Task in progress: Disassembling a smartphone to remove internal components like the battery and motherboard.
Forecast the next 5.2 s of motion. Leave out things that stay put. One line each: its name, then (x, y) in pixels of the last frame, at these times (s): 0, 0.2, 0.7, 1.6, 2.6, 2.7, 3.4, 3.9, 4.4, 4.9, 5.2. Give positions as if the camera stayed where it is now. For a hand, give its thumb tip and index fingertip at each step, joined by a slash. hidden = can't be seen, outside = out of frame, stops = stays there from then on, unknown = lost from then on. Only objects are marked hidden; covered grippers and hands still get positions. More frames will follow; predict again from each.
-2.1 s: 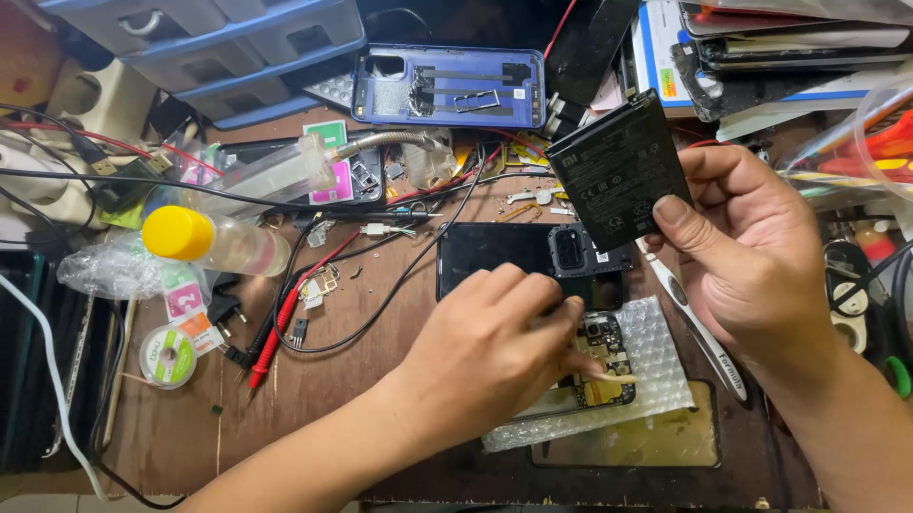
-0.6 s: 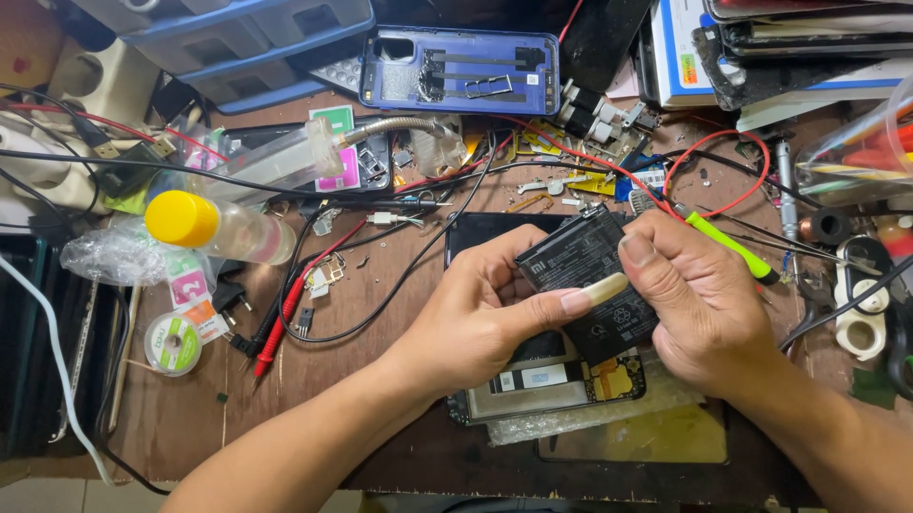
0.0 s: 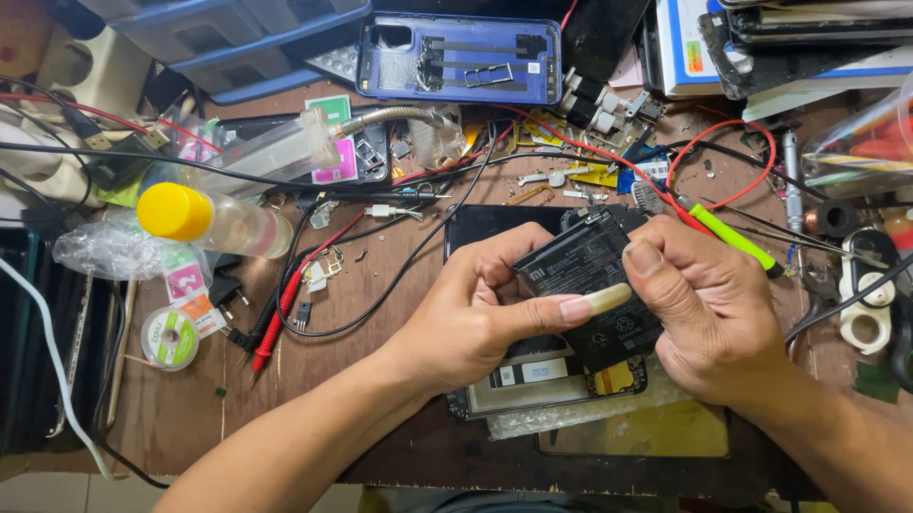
black phone battery: (589, 289) (594, 282) (571, 270) (563, 310) (563, 299) (562, 280) (728, 144) (718, 151) (730, 148) (703, 189) (647, 243)
opened phone chassis with motherboard: (548, 369) (548, 369) (548, 369) (548, 369) (548, 369) (548, 369) (568, 360) (572, 368) (575, 345) (492, 228) (510, 217)
left hand: (584, 308)/(567, 287) (587, 291)/(584, 263) (513, 208)/(537, 261) (519, 221)/(536, 262) (504, 219)/(486, 282) (494, 223)/(481, 283) (586, 414)/(556, 328) (570, 422)/(554, 339) (601, 415)/(564, 300) (503, 200)/(484, 156) (488, 205)/(490, 158)
right hand: (640, 248)/(642, 299) (647, 243)/(647, 292) (601, 299)/(605, 274) (585, 356)/(598, 312) (576, 367)/(598, 305) (577, 340)/(612, 271) (728, 156)/(782, 107) (720, 154)/(763, 103) (695, 179)/(758, 103) (644, 248)/(745, 138) (599, 292)/(693, 168)

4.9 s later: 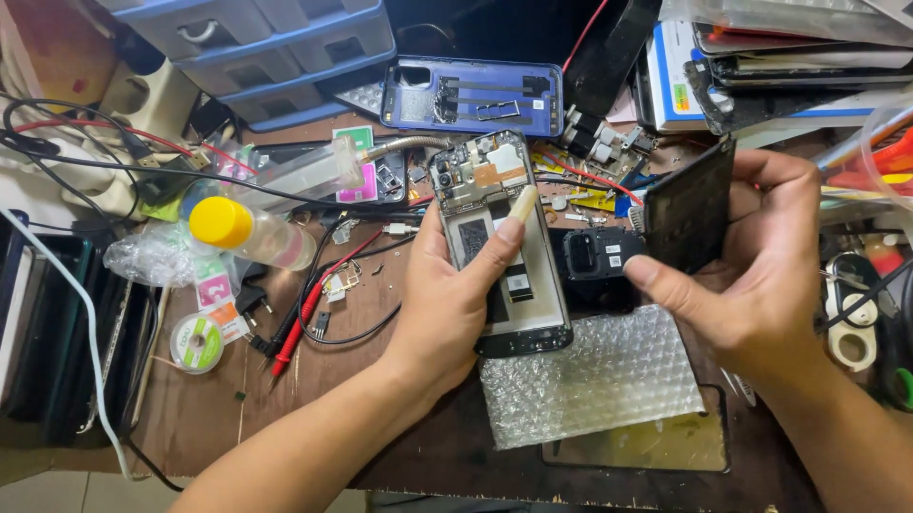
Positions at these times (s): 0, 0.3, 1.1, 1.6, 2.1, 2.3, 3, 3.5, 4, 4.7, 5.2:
black phone battery: (688, 214) (638, 260) (575, 276) (581, 275) (563, 258) (561, 260) (565, 276) (548, 270) (536, 301) (545, 315) (559, 296)
opened phone chassis with motherboard: (501, 245) (516, 236) (550, 263) (546, 259) (537, 246) (537, 249) (556, 267) (544, 259) (535, 299) (543, 313) (553, 280)
left hand: (511, 221)/(494, 183) (497, 225)/(499, 185) (484, 251)/(516, 208) (534, 268)/(533, 209) (515, 245)/(507, 206) (501, 231)/(533, 199) (524, 230)/(544, 217) (509, 215)/(520, 218) (530, 238)/(558, 231) (543, 244)/(546, 257) (528, 226)/(533, 176)
right hand: (637, 266)/(723, 170) (596, 304)/(677, 195) (555, 313)/(564, 247) (547, 345)/(549, 249) (618, 264)/(613, 233) (623, 260)/(615, 235) (620, 268)/(611, 237) (603, 280)/(602, 221) (601, 265)/(618, 215) (598, 265)/(592, 257) (621, 236)/(622, 223)

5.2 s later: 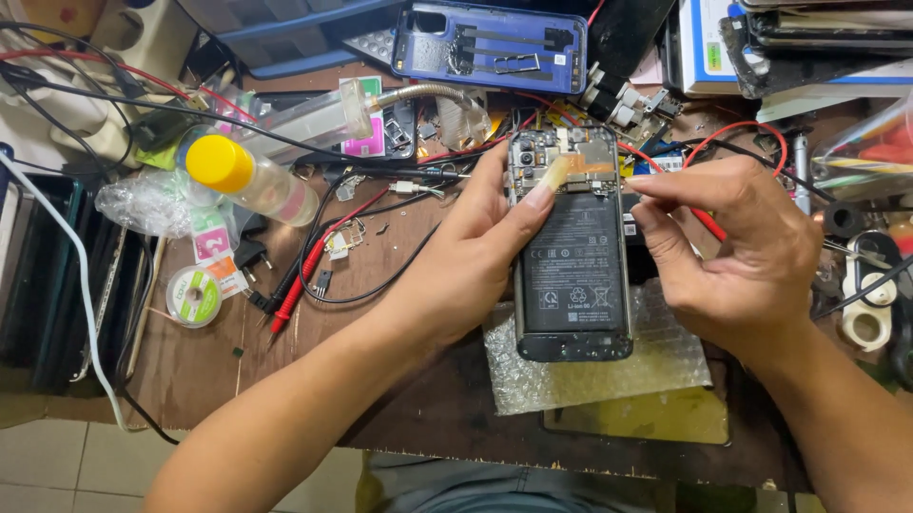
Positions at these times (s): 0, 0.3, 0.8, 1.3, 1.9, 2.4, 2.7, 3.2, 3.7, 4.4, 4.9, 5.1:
black phone battery: (572, 262) (586, 278) (591, 270) (569, 240) (597, 259) (595, 260) (603, 268) (598, 283) (595, 283) (586, 281) (608, 287) (616, 289)
opened phone chassis with motherboard: (569, 244) (581, 246) (584, 238) (555, 210) (584, 225) (583, 226) (594, 230) (593, 247) (591, 247) (580, 249) (606, 257) (611, 259)
left hand: (546, 184)/(551, 135) (561, 219)/(526, 147) (572, 224)/(555, 148) (539, 193)/(522, 141) (575, 233)/(579, 168) (572, 235)/(580, 176) (596, 244)/(599, 182) (556, 231)/(581, 220) (546, 268)/(581, 185) (521, 252)/(580, 192) (568, 297)/(614, 198) (575, 303)/(621, 201)
right hand: (642, 201)/(645, 186) (614, 228)/(636, 194) (614, 229)/(643, 199) (600, 262)/(625, 203) (617, 232)/(643, 186) (611, 236)/(636, 195) (617, 249)/(657, 201) (605, 270)/(656, 215) (598, 282)/(651, 217) (571, 308)/(596, 254) (561, 350)/(612, 266) (564, 343)/(615, 269)

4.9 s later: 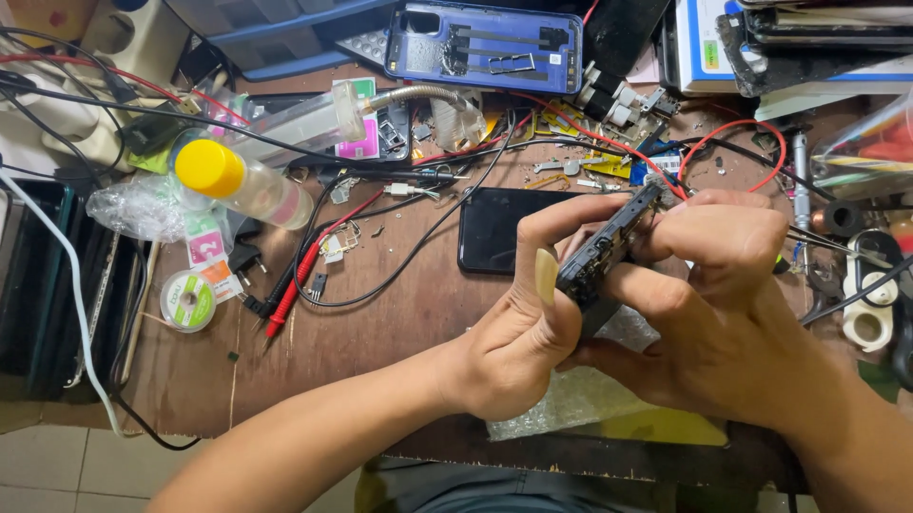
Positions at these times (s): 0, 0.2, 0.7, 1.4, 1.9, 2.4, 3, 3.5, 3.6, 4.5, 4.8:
black phone battery: (606, 292) (615, 294) (654, 277) (677, 262) (726, 213) (752, 210) (702, 174) (703, 170) (706, 167) (711, 163) (713, 163)
opened phone chassis with motherboard: (603, 264) (607, 265) (587, 266) (523, 218) (530, 228) (540, 235) (572, 324) (585, 348) (583, 348) (582, 343) (584, 338)
left hand: (564, 306)/(612, 202) (572, 312)/(619, 206) (534, 274)/(597, 189) (474, 162)/(527, 135) (579, 224)/(568, 163) (587, 229)/(583, 170) (597, 352)/(606, 233) (603, 371)/(650, 287) (610, 374)/(649, 295) (618, 414)/(668, 308) (631, 353)/(676, 313)
right hand: (559, 356)/(610, 271) (562, 349)/(613, 273) (565, 368)/(634, 288) (664, 293)/(735, 246) (740, 220)/(799, 163) (798, 174)/(747, 176) (709, 162)/(719, 85) (706, 158)/(737, 104) (708, 157)/(741, 103) (711, 151)/(748, 98) (714, 152)/(750, 98)

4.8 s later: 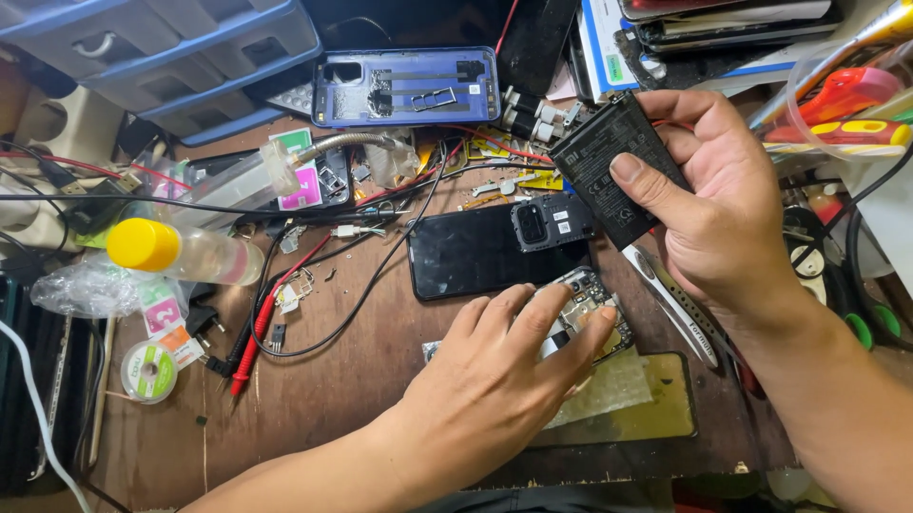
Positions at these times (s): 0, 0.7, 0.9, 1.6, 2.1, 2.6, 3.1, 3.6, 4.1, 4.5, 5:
black phone battery: (622, 170) (609, 174) (602, 213) (536, 250) (523, 241) (521, 237) (521, 237) (523, 239) (524, 235) (535, 231) (533, 214)
opened phone chassis with motherboard: (542, 348) (555, 367) (542, 365) stops
left hand: (576, 360)/(606, 316) (597, 471)/(614, 364) (570, 334)/(558, 274) (479, 240)/(477, 212) (461, 218)/(466, 210) (449, 224)/(470, 194) (457, 218)/(465, 172) (454, 224)/(467, 176) (459, 231)/(470, 173) (480, 232)/(478, 209) (472, 214)/(461, 267)
right hand: (618, 160)/(644, 107) (630, 161)/(626, 129) (611, 185)/(588, 169) (597, 235)/(574, 233) (585, 228)/(557, 234) (567, 231)/(554, 234) (559, 236)/(556, 231) (571, 231)/(558, 232) (559, 226)/(558, 224) (565, 228)/(573, 209) (590, 187)/(589, 219)

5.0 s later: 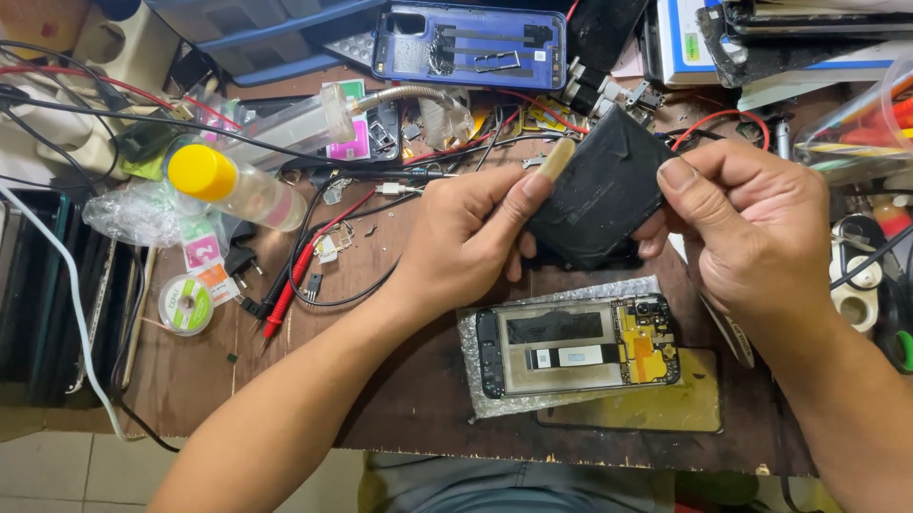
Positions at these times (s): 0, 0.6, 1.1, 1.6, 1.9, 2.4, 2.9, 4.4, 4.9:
black phone battery: (602, 188) (613, 183) (623, 235) (603, 238) (593, 233) (601, 247) (603, 273) (610, 268) (600, 253)
left hand: (542, 180)/(519, 235) (578, 239)/(527, 217) (584, 243)/(539, 247) (562, 212)/(547, 193) (556, 204)/(552, 183) (545, 201)/(553, 210) (560, 218)/(512, 270) (547, 212)/(535, 229) (535, 204)/(529, 207)
right hand: (664, 167)/(657, 201) (673, 165)/(672, 189) (613, 237)/(647, 215) (659, 254)/(647, 238) (647, 259)/(637, 230) (637, 277)/(662, 246) (694, 276)/(687, 307) (634, 288)/(676, 277) (592, 321)/(683, 250)

